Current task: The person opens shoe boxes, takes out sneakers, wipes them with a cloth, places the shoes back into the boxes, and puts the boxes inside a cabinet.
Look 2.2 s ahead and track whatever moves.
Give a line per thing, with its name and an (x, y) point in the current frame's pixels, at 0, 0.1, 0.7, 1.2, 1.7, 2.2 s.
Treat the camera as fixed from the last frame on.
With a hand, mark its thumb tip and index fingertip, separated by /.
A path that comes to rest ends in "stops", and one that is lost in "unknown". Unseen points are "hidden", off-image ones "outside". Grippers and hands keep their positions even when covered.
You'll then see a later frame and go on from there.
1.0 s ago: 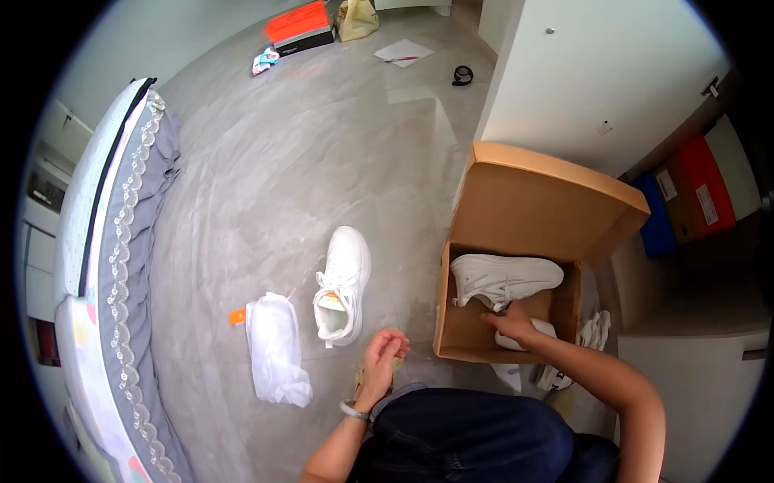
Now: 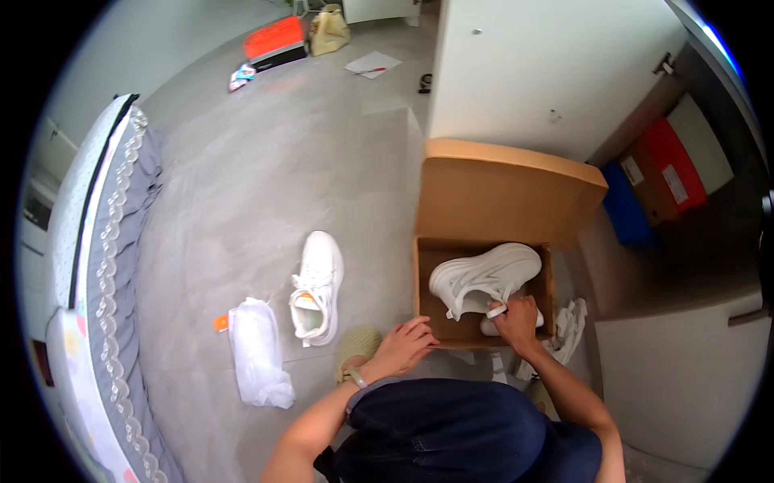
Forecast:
white sneaker: (484, 278) (487, 287) (546, 275) (547, 258) (559, 273) (551, 276)
left hand: (432, 352)/(436, 344) (433, 352)/(437, 343) (513, 239)/(558, 252) (527, 281)/(542, 246) (547, 305)/(551, 272) (547, 296)/(545, 258)
right hand: (495, 307)/(503, 308) (513, 300)/(521, 301) (602, 294)/(622, 284) (592, 324)/(583, 318) (544, 339)/(566, 293) (551, 324)/(549, 288)

